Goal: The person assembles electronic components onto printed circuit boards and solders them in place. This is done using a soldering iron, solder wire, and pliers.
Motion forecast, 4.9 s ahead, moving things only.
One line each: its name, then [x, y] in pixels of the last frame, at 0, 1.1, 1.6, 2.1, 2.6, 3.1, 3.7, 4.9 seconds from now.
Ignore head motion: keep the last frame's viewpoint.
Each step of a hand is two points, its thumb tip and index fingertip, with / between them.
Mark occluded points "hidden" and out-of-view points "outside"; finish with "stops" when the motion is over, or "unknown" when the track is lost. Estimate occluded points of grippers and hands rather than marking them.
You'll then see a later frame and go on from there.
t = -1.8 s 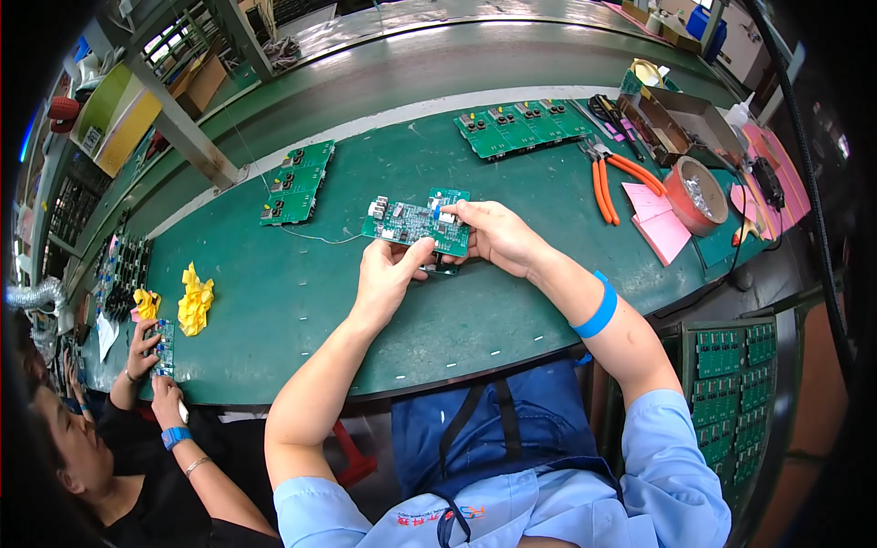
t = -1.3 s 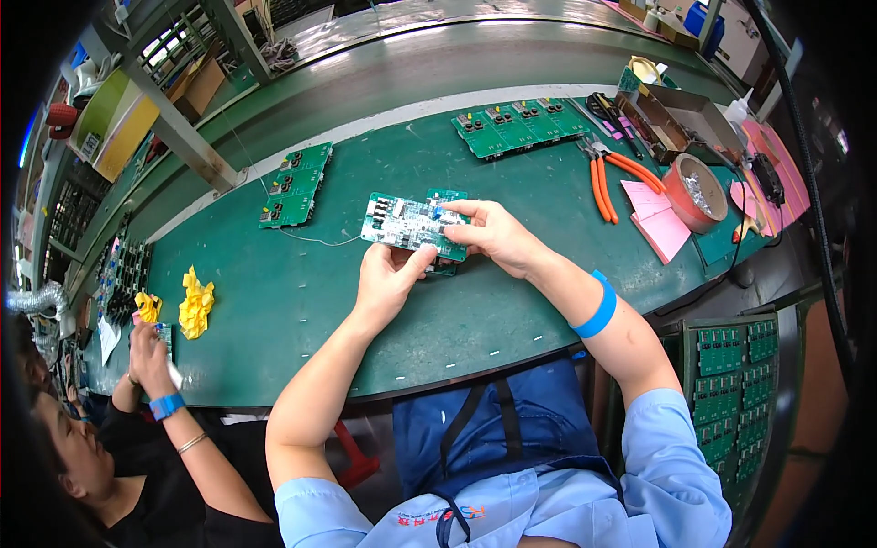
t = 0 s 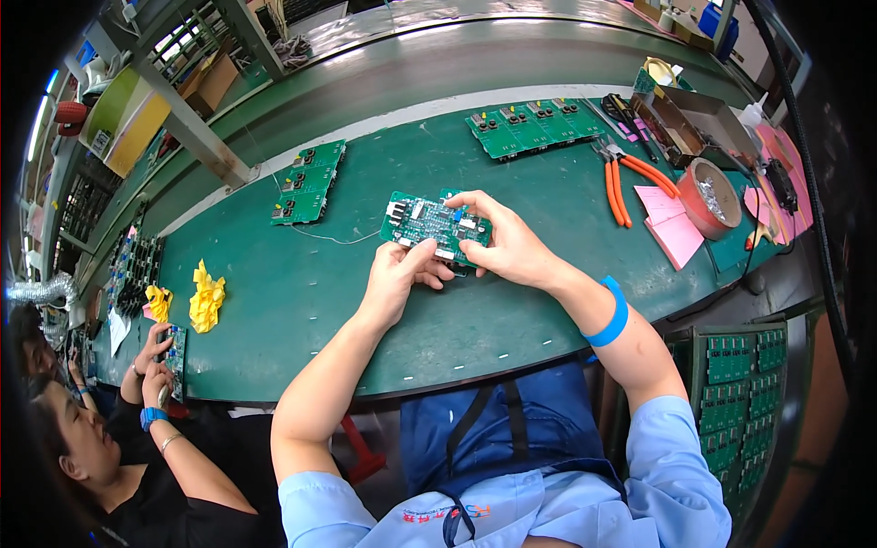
small green circuit board: [436, 227] [437, 228] [436, 228] [433, 229] [433, 221] [444, 197] [417, 198] [451, 226]
right hand: [467, 247]/[451, 205] [457, 244]/[451, 208] [456, 245]/[449, 207] [474, 203]/[447, 210] [479, 201]/[451, 201] [497, 185]/[466, 176] [450, 262]/[437, 202] [491, 186]/[470, 208]

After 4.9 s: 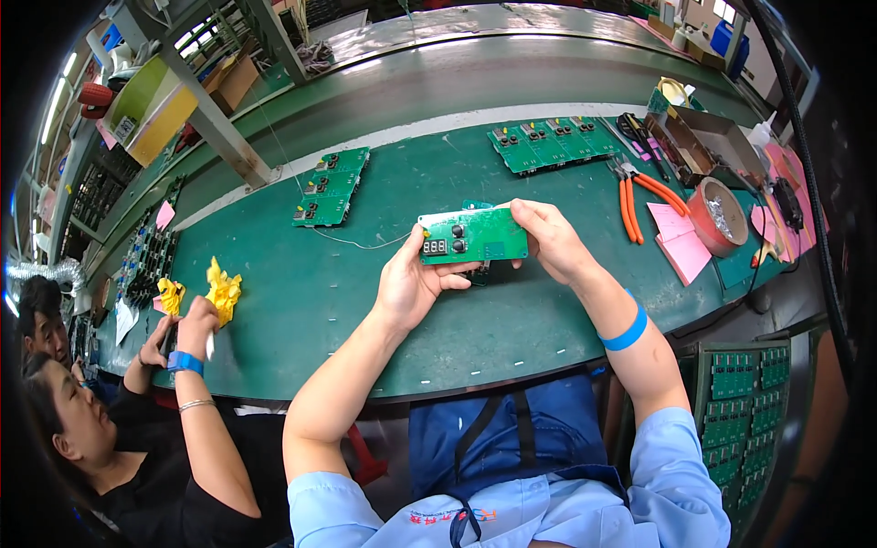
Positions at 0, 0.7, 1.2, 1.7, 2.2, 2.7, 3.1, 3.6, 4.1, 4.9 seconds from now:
small green circuit board: [473, 236] [468, 235] [466, 234] [466, 235] [470, 240] [485, 241] [485, 237] [466, 215] [464, 212] [472, 216]
left hand: [415, 225]/[457, 225] [408, 224]/[450, 226] [406, 222]/[450, 224] [407, 223]/[450, 225] [407, 223]/[452, 227] [424, 226]/[464, 231] [431, 235]/[455, 233] [421, 230]/[443, 224] [411, 224]/[435, 223] [437, 236]/[451, 229]
right hand: [514, 199]/[492, 219] [512, 198]/[492, 225] [516, 195]/[488, 221] [518, 193]/[488, 221] [507, 205]/[481, 222] [511, 204]/[490, 213] [519, 193]/[505, 196] [509, 204]/[505, 187] unknown

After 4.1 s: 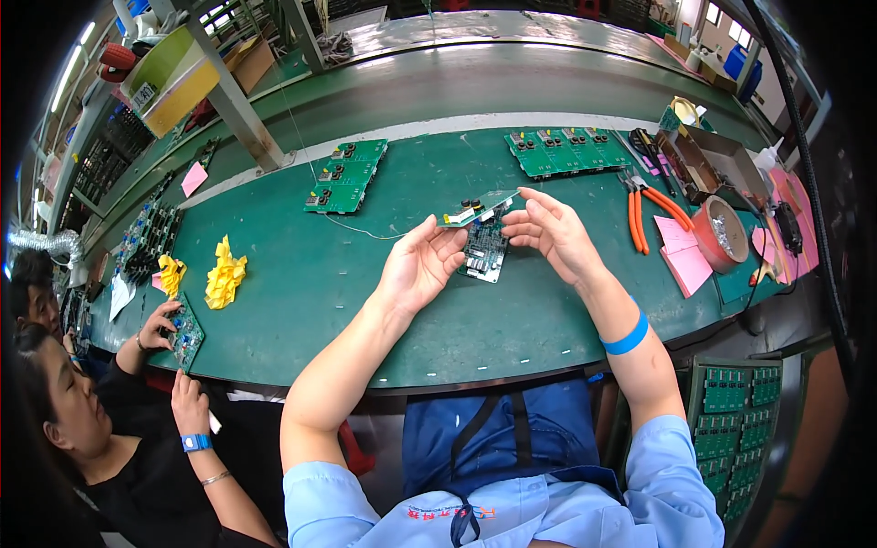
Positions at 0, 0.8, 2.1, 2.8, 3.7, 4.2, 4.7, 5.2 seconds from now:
small green circuit board: [480, 210] [488, 214] [496, 241] [476, 217] [709, 357] [716, 513] [712, 511] hidden
small green circuit board: [485, 247] [485, 247] [485, 247] [485, 247] [485, 247] [457, 220] [468, 218] [518, 223]
left hand: [427, 217]/[451, 218] [454, 230]/[466, 225] [511, 294]/[515, 261] [470, 270]/[457, 234] [526, 282]/[533, 261] [468, 220]/[440, 198] [466, 222]/[442, 195] [506, 237]/[480, 197]

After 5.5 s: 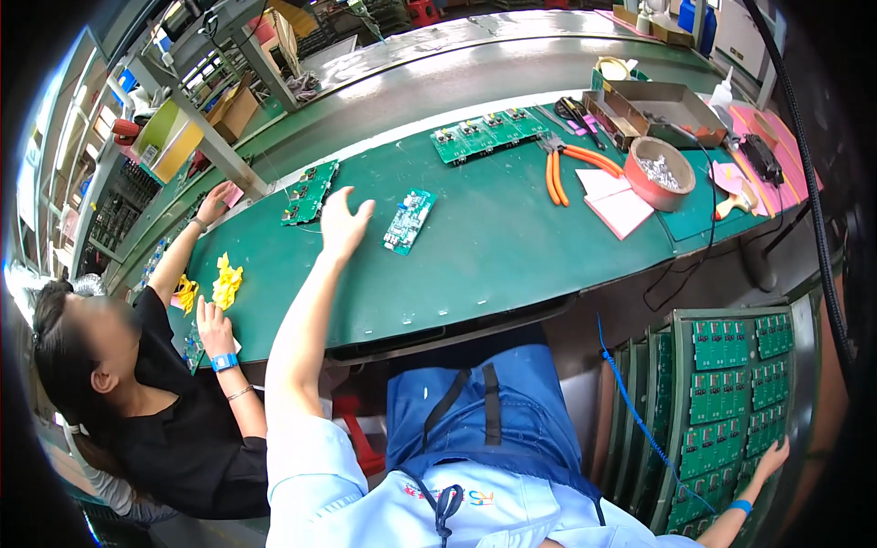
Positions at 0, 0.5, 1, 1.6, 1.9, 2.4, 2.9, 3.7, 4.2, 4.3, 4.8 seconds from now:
green three-board circuit panel: [310, 193] [313, 183] [329, 156] [401, 167] [423, 179] [414, 209] [388, 189] [391, 191] [393, 187] [396, 186] [405, 190]
left hand: [371, 204]/[348, 188] [327, 199]/[305, 192] [314, 164]/[327, 161] [420, 218]/[391, 176] [353, 182]/[370, 181] [405, 207]/[421, 206] [376, 195]/[392, 194] [382, 207]/[391, 199] [391, 217]/[399, 199] [392, 222]/[403, 200] [383, 208]/[383, 201]
right hand: [778, 443]/[787, 436] [723, 308]/[722, 289] [517, 226]/[507, 208] [435, 150]/[426, 147] [453, 161]/[442, 157] [438, 173]/[428, 183] [435, 170]/[426, 170] [436, 174]/[426, 172] [443, 164]/[430, 163] [447, 159]/[434, 157] [453, 161]/[438, 159]

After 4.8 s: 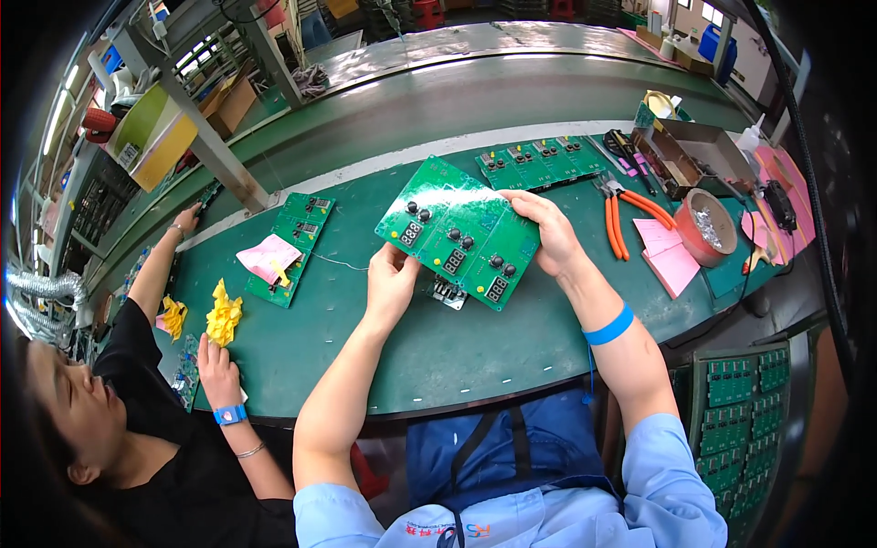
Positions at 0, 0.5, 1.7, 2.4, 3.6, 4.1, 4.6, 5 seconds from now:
small green circuit board: [451, 288] [447, 287] [503, 276] stops
green three-board circuit panel: [459, 232] [463, 230] [460, 241] [462, 260] [447, 238] stops
left hand: [424, 248]/[422, 236] [469, 290]/[459, 258] [372, 216]/[417, 214] [402, 234]/[426, 233] [428, 254]/[435, 238] [426, 255]/[431, 239] [427, 259]/[433, 239] [428, 262]/[433, 241]
right hand: [516, 201]/[493, 194] [515, 198]/[495, 191] [511, 202]/[489, 199] [500, 214]/[484, 216] [503, 199]/[485, 193] [496, 204]/[482, 201] stops

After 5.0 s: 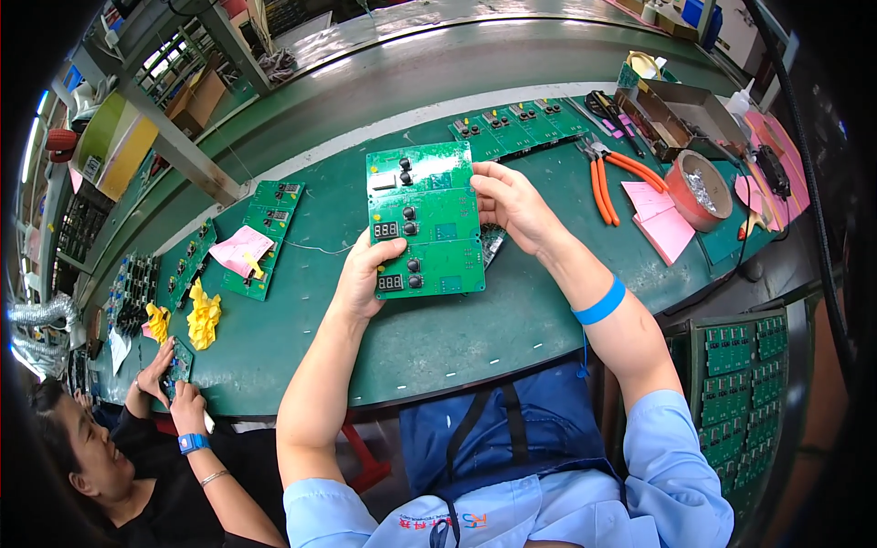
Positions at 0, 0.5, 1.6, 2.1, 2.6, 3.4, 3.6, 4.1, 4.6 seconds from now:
small green circuit board: [488, 247] [488, 247] [488, 247] [466, 263] [569, 277] [588, 272] stops
green three-board circuit panel: [425, 219] [421, 216] [418, 215] [401, 202] [433, 238] [470, 254] stops
long circuit panel with pink note: [262, 238] [262, 238] [262, 238] [262, 238] [262, 238] [262, 238] [262, 238] [262, 238] [288, 232]
thin solder wire: [317, 248] [317, 248] [317, 248] [317, 248] [317, 248] [343, 240] [342, 240] [362, 237] [361, 270]
left hand: [403, 242]/[408, 219] [395, 235]/[402, 216] [395, 231]/[400, 214] [380, 221]/[382, 206] [419, 252]/[423, 234] [361, 244]/[352, 235] [356, 233]/[350, 231] [387, 245]/[380, 237] [320, 227]/[305, 208]
right hand: [473, 177]/[456, 172] [469, 181]/[456, 167] [464, 215]/[453, 171] [465, 255]/[451, 210] [565, 271]/[567, 256] [743, 164]/[733, 171] [743, 153]/[732, 154] [736, 146]/[723, 147] [718, 147]/[700, 135]

